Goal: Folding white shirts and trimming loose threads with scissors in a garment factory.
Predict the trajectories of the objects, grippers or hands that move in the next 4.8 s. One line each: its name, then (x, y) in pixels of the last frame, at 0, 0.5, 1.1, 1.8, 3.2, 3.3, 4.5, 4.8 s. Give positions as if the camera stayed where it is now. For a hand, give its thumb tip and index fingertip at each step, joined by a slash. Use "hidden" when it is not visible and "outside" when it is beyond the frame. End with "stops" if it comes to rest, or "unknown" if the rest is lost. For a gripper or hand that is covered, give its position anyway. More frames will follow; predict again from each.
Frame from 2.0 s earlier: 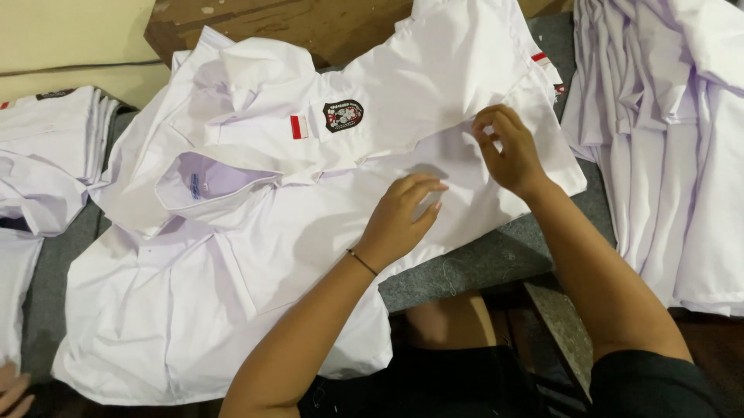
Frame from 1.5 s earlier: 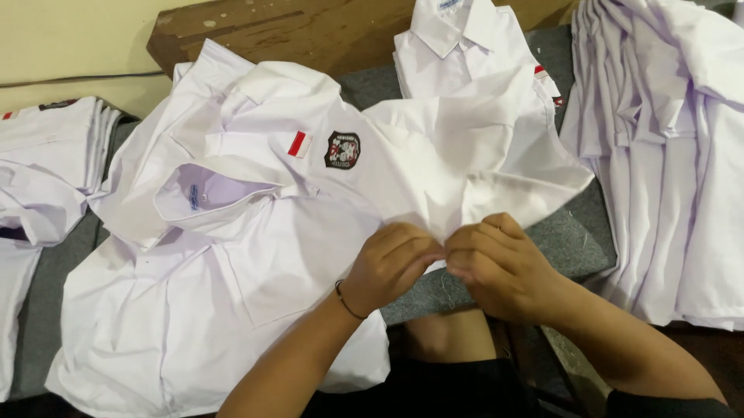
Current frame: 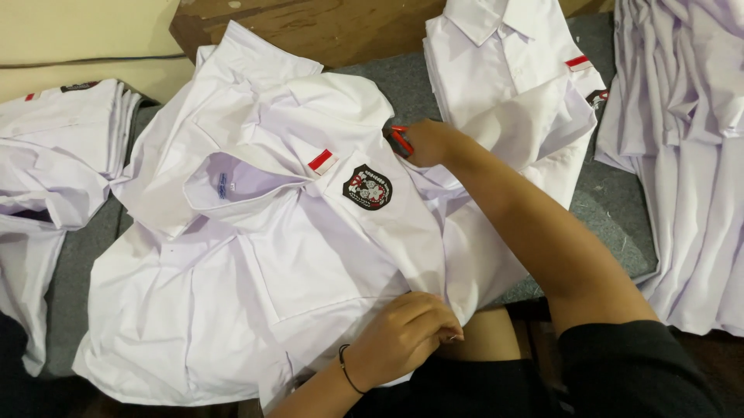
white short-sleeved shirt with badge: (372, 226) (374, 216) (372, 220) (378, 223) (381, 226) (383, 224) (388, 225) (389, 227)
red-handled scissors: (399, 140) (421, 112) (537, 119) (530, 276) (572, 317) (575, 333) (564, 373) (567, 382)
left hand: (450, 325)/(456, 334) (432, 307)/(436, 311) (424, 286)/(427, 293) (478, 284)/(478, 287) (473, 297)/(474, 300) (471, 296)/(475, 301) (479, 296)/(474, 303) (483, 295)/(476, 303)
right hand: (407, 156)/(423, 154) (443, 128)/(447, 121) (505, 164)/(508, 154) (500, 306)/(522, 287) (554, 324)/(552, 327) (557, 341)/(554, 341) (557, 400)/(568, 383) (560, 411)/(569, 387)

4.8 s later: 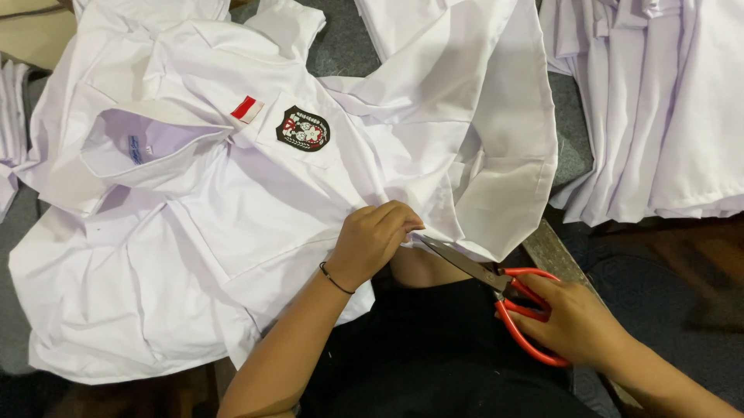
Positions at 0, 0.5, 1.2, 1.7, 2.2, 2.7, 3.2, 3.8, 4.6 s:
red-handled scissors: (502, 286) (490, 283) (485, 284) (528, 281) (378, 42) (338, 11) (313, 39) (305, 47) (305, 47)
left hand: (416, 219)/(411, 227) (418, 214)/(407, 232) (421, 213)/(409, 231) (376, 221)/(376, 220) (269, 255)/(280, 266) (259, 234)/(252, 228) (249, 235)/(253, 240) (202, 263)/(167, 241) (142, 301)/(138, 275)
right hand: (504, 314)/(513, 292) (494, 310)/(502, 294) (488, 308)/(494, 297) (526, 311)/(519, 287) (383, 63)/(419, 76) (350, 31)/(352, 13) (325, 45)/(328, 42) (357, 173)/(348, 138) (525, 123)/(524, 110)

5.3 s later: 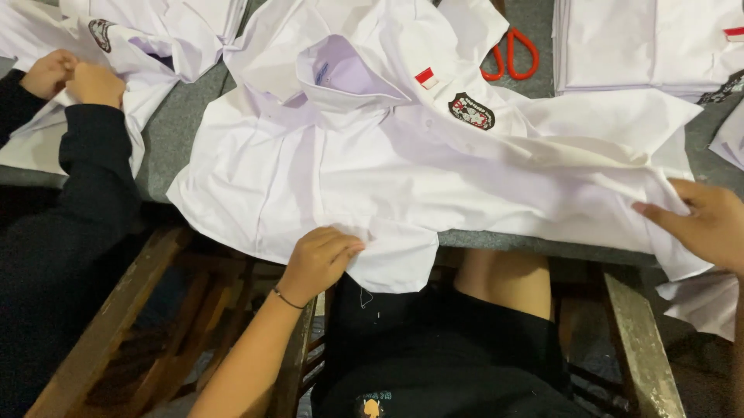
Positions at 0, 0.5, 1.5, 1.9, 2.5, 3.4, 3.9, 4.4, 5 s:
white short-sleeved shirt with badge: (465, 168) (485, 200) (507, 197) (544, 137) (640, 30) (491, 241) (477, 227) (479, 232) (480, 234)
left hand: (355, 244)/(361, 248) (460, 286)/(464, 273) (256, 142)/(259, 161) (412, 31)/outside outside (423, 237)/(424, 231) (490, 91)/(476, 57) (467, 121)/(467, 127) (453, 142)/(469, 124)
right hand: (642, 206)/(644, 207) (572, 359)/(597, 338) outside outside unknown

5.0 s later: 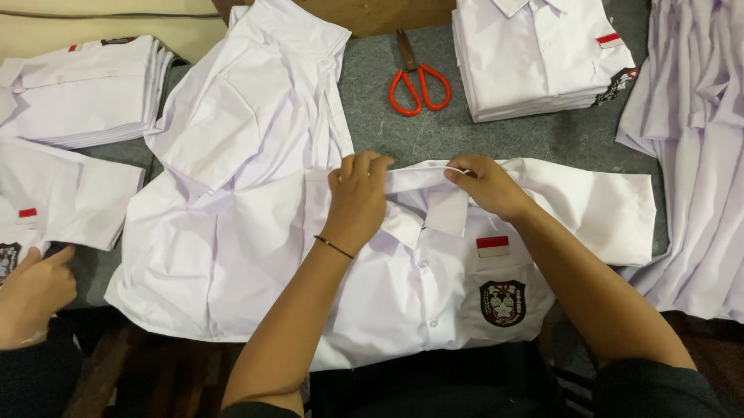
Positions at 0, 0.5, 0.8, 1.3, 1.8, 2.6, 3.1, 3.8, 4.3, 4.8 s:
white short-sleeved shirt with badge: (425, 273) (426, 271) (424, 270) (431, 275) (433, 279) (433, 281) (430, 280) (416, 281) stops
left hand: (379, 188)/(390, 169) (437, 171)/(447, 151) (428, 156)/(436, 160) (422, 164)/(420, 173) (400, 179)/(407, 182) (416, 183)/(409, 188) (412, 176)/(410, 176) outside (502, 407)/(550, 399) (507, 394)/(547, 380)
right hand: (450, 176)/(441, 177) (450, 170)/(450, 161) (452, 188)/(460, 163) (454, 188)/(444, 183) (461, 213)/(443, 213) (455, 209)/(453, 207) (448, 221)/(455, 207) (446, 224)/(451, 224) (443, 224)/(448, 223) (441, 224)/(445, 223)

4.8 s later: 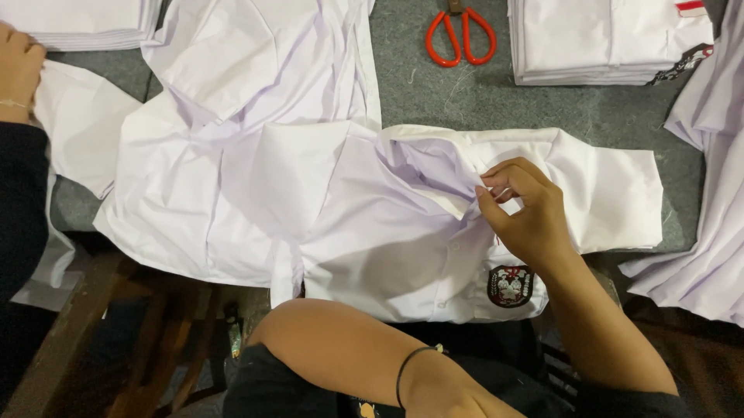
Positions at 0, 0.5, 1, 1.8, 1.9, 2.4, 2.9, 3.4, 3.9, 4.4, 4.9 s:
white short-sleeved shirt with badge: (442, 242) (443, 243) (442, 243) (453, 246) (452, 244) (450, 252) (440, 259) (440, 266) (440, 260) (438, 258) (435, 254)
left hand: (581, 385)/(629, 375) (574, 361)/(614, 351) (551, 341)/(588, 326) (405, 180)/(377, 147) (406, 182)/(375, 147) (402, 162)/(409, 146) (405, 169)/(416, 149) (436, 209)/(427, 151) (423, 201)/(430, 159) (431, 196)/(406, 170) (384, 191)/(417, 173)
right hand: (478, 187)/(484, 186) (482, 187)/(488, 188) (481, 188)/(487, 187) (434, 144)/(425, 120) (436, 133)/(429, 125) (477, 129)/(468, 126) (497, 103)/(492, 104) (461, 135)/(439, 136) (470, 75)/(455, 93) (438, 106)/(433, 103) (475, 88)/(468, 92)

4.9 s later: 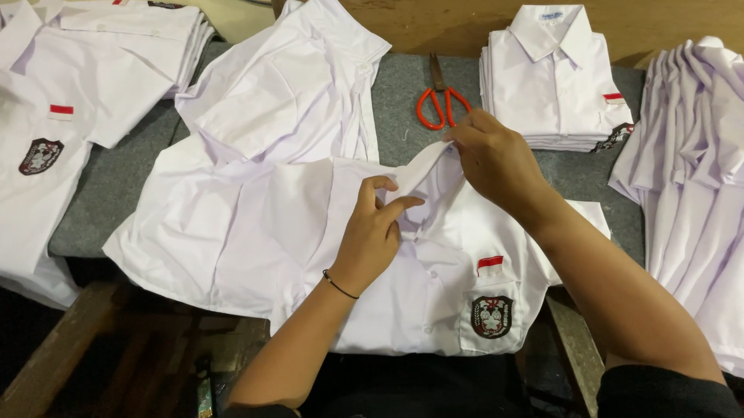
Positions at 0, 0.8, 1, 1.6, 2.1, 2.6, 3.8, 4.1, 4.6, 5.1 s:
white short-sleeved shirt with badge: (430, 273) (428, 271) (431, 271) (441, 271) (446, 266) (449, 269) (468, 375) (433, 248) (428, 248) (431, 254)
left hand: (387, 218)/(415, 204) (379, 217)/(389, 176) (391, 211)/(389, 165) (411, 169)/(417, 139) (429, 140)/(417, 160) (441, 140)/(429, 160) (289, 348)/(263, 338) (310, 149)/(315, 127) (373, 231)/(376, 209) (462, 202)/(458, 173)
right hand: (460, 141)/(455, 144) (460, 157)/(458, 150) (452, 155)/(456, 147) (487, 165)/(478, 171) (500, 150)/(503, 172) (493, 146)/(499, 165) (706, 317)/(718, 306) (560, 167)/(569, 144) (511, 216)/(509, 193) (458, 188)/(460, 164)

